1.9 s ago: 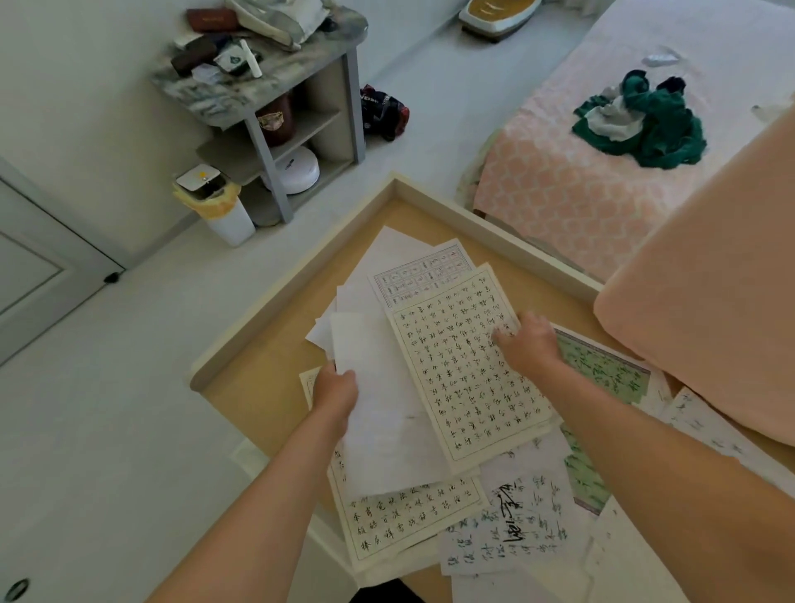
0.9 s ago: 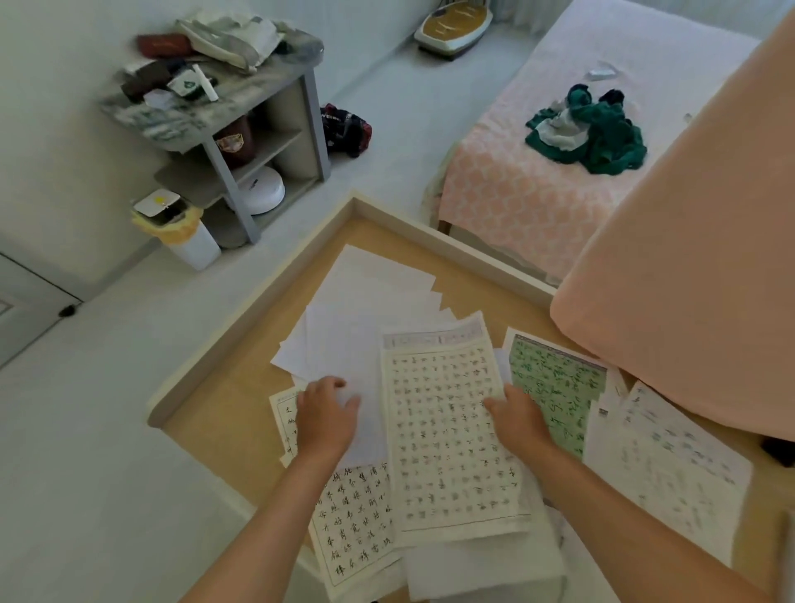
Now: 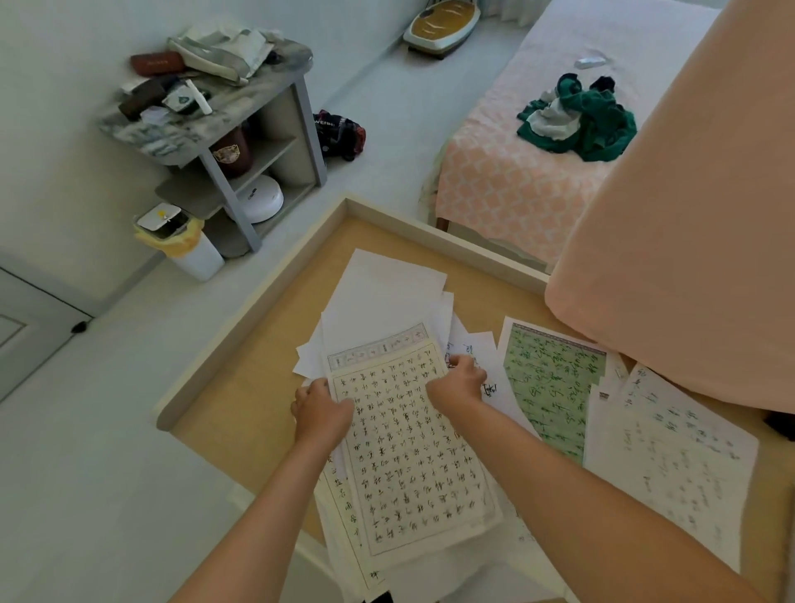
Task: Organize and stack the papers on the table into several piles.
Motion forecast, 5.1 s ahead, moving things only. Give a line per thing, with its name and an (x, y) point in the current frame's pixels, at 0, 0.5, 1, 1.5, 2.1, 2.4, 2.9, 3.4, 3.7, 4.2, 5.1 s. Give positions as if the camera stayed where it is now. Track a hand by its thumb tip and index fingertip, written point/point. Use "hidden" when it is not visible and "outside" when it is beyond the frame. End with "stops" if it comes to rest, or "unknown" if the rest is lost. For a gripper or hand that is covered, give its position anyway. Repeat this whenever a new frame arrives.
cream character-grid sheet bundle: (410, 450) (443, 438) (439, 472) (479, 466) (673, 521) (663, 517) (673, 532) (657, 541) (750, 541) outside outside
pale handwritten sheet pile: (673, 466) (673, 466) (673, 466) (673, 466) (673, 466) (673, 466) outside outside hidden hidden hidden
left hand: (345, 400)/(325, 381) (360, 401)/(339, 370) (403, 403)/(368, 389) (452, 395)/(446, 385) (633, 489)/(593, 451) (637, 479)/(592, 450) (644, 502)/(592, 455) (630, 513)/(579, 458) (704, 500)/(655, 453) outside/(775, 467) (766, 491)/(774, 452)
right hand: (442, 390)/(451, 362) (487, 386)/(481, 384) (476, 422)/(477, 399) (518, 447)/(528, 433) (726, 538)/(762, 521) (727, 543)/(711, 524) (736, 555)/(727, 546) (713, 564)/(710, 535) outside outside outside

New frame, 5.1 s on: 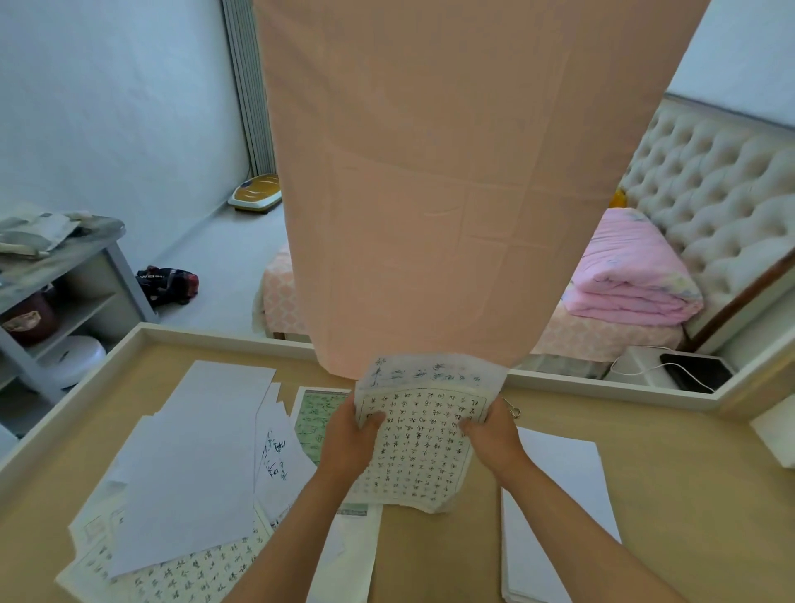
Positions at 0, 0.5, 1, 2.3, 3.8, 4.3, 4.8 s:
cream character-grid sheet bundle: (420, 438) (412, 427) (401, 420) (407, 457) (544, 508) (537, 514) (552, 488)
left hand: (382, 412)/(380, 390) (401, 390)/(409, 371) (340, 413)/(330, 395) (392, 414)/(399, 408) (520, 500)/(513, 490) (541, 501)/(506, 463) (400, 459)/(392, 439)
right hand: (459, 424)/(467, 391) (450, 396)/(453, 382) (472, 422)/(477, 402) (442, 411)/(437, 403) (617, 513)/(615, 483) (604, 523)/(615, 497) (446, 480)/(435, 470)

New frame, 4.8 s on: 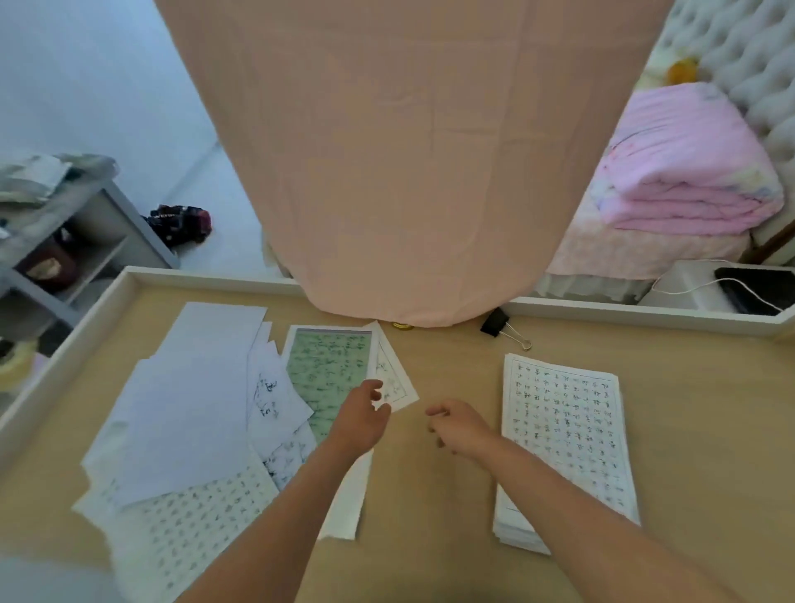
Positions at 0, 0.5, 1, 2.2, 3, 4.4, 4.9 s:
blank white sheet bundle: (193, 408) (192, 397) (213, 398) (283, 403) (257, 443) (294, 412) (287, 442)
cream character-grid sheet: (199, 525) (199, 525) (196, 535) (299, 497) (257, 530) hidden hidden
left hand: (386, 402)/(379, 381) (155, 445)/(130, 423) (154, 462)/(142, 431) (157, 449)/(161, 447) (190, 454)/(193, 457) (165, 432)/(179, 416) (173, 403)/(177, 376)
right hand: (434, 423)/(424, 413) (264, 413)/(262, 402) (227, 419)/(241, 412) (320, 394)/(322, 407) (310, 448)/(288, 435) (316, 386)/(318, 374) (301, 415)/(304, 396)

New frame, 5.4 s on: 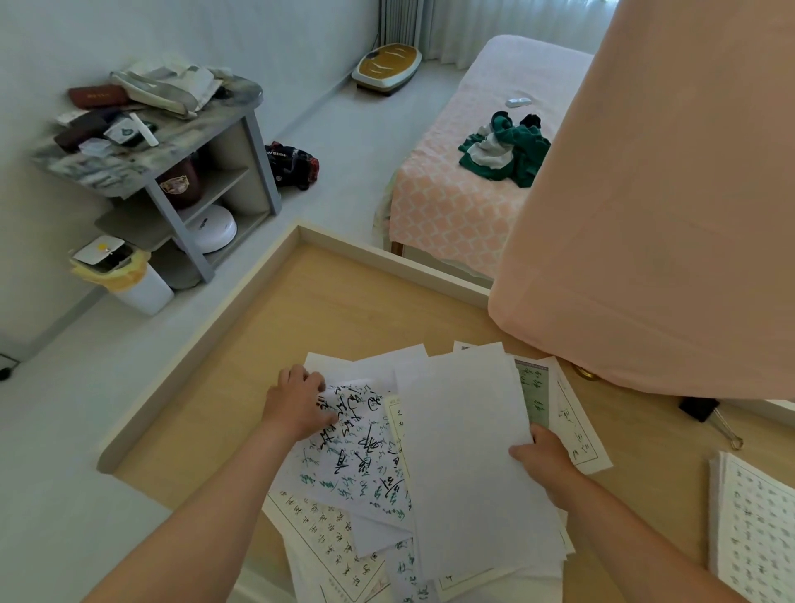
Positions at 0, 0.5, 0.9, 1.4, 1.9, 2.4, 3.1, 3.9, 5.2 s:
blank white sheet bundle: (475, 463) (416, 463) (396, 479) (444, 462) (383, 485) (431, 472) (437, 469) (370, 483) (334, 382)
green calligraphy sheet: (534, 392) (534, 392) (534, 392) (534, 392) (534, 392) (534, 392) (534, 392) (472, 409) (506, 299)
left hand: (339, 413)/(322, 388) (292, 424)/(280, 404) (299, 487)/(279, 448) (281, 475)/(284, 476) (304, 490)/(303, 476) (306, 553)/(298, 518) (334, 499)/(329, 488) (425, 467)/(425, 415) (436, 370)/(436, 370)
right hand: (514, 452)/(511, 434) (451, 415)/(440, 417) (399, 434)/(406, 396) (461, 424)/(482, 404) (419, 471)/(426, 458) (469, 461)/(481, 436) (476, 472)/(488, 447) (518, 451)/(550, 447) (563, 352)/(585, 315)

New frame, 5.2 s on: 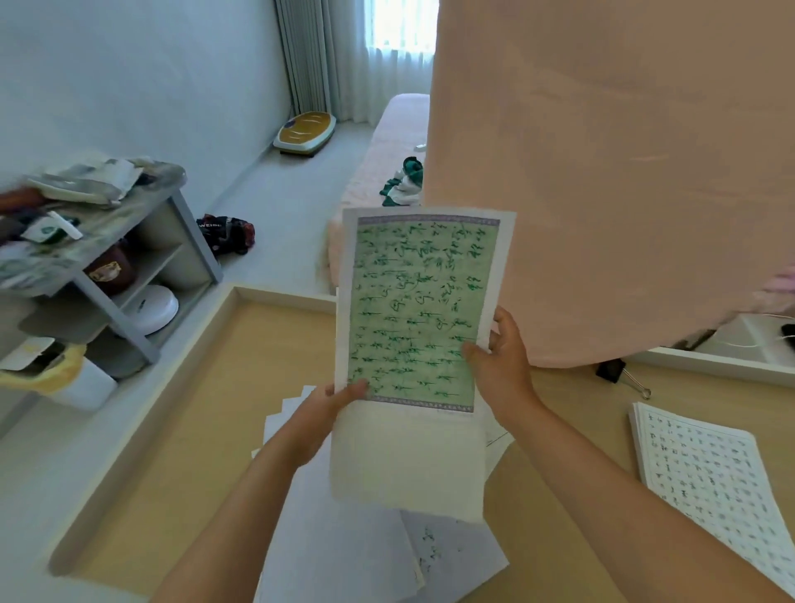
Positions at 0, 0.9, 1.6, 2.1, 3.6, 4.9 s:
green calligraphy sheet: (420, 311) (364, 480) (352, 476) (354, 483) hidden hidden
white sheet with sparse green writing: (453, 553) (453, 553) (453, 553) (447, 534) (369, 465) (378, 478)
cream bordered sheet with green writing: (497, 441) (497, 441) (488, 390) (479, 380) stops
left hand: (369, 383)/(372, 384) (280, 505)/(268, 473) (418, 474)/(416, 412) (315, 472)/(263, 464) (292, 470)/(312, 493) (321, 480)/(300, 465)
right hand: (466, 342)/(474, 308) (416, 465)/(412, 456) (482, 453)/(474, 436) (438, 456)/(451, 433) (403, 411)/(402, 409) (421, 460)/(416, 443)

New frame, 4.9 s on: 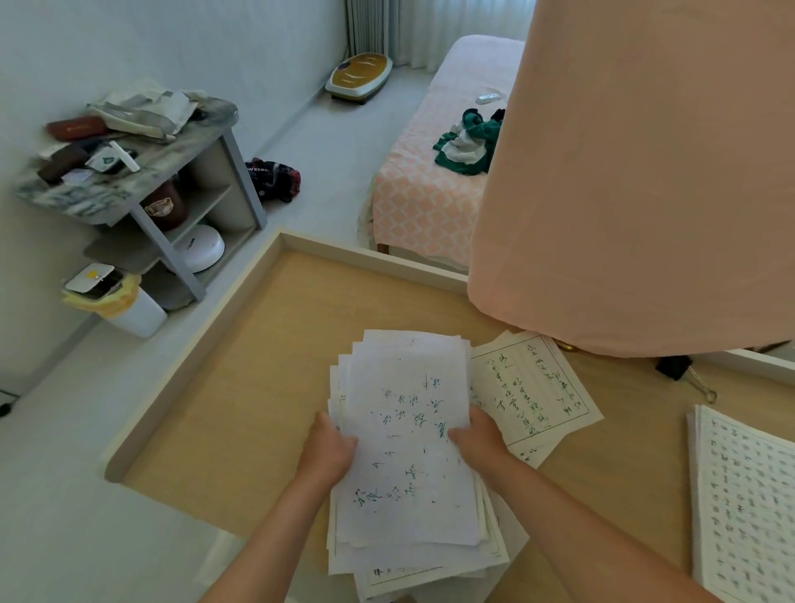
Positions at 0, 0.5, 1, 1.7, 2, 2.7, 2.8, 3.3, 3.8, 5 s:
white sheet with sparse green writing: (407, 441) (546, 446) (503, 446) (469, 443) (465, 440) hidden hidden hidden hidden hidden
sheet with bold black calligraphy: hidden (411, 492) (391, 483) (357, 467) (316, 395) (458, 434) (478, 450) (438, 461) (503, 436) (483, 439)
cream bordered sheet with green writing: (532, 392) (532, 392) (532, 392) (532, 392) (532, 392) (532, 392) (532, 392) (532, 392) (476, 353) (466, 362)
left hand: (352, 435)/(333, 417) (438, 412)/(426, 357) (401, 444)/(384, 380) (355, 377)/(349, 377) (298, 325)/(300, 333) (372, 369)/(367, 352) (394, 410)/(383, 384) (400, 426)/(381, 401) (416, 376)/(409, 358) (424, 410)/(423, 413)
right hand: (455, 431)/(451, 413) (592, 469)/(607, 462) (555, 449)/(549, 431) (512, 432)/(504, 415) (503, 433)/(523, 400) (482, 415)/(504, 398) (502, 432)/(528, 412) (490, 454)/(505, 449) (546, 431)/(554, 427) (528, 442)/(554, 430)

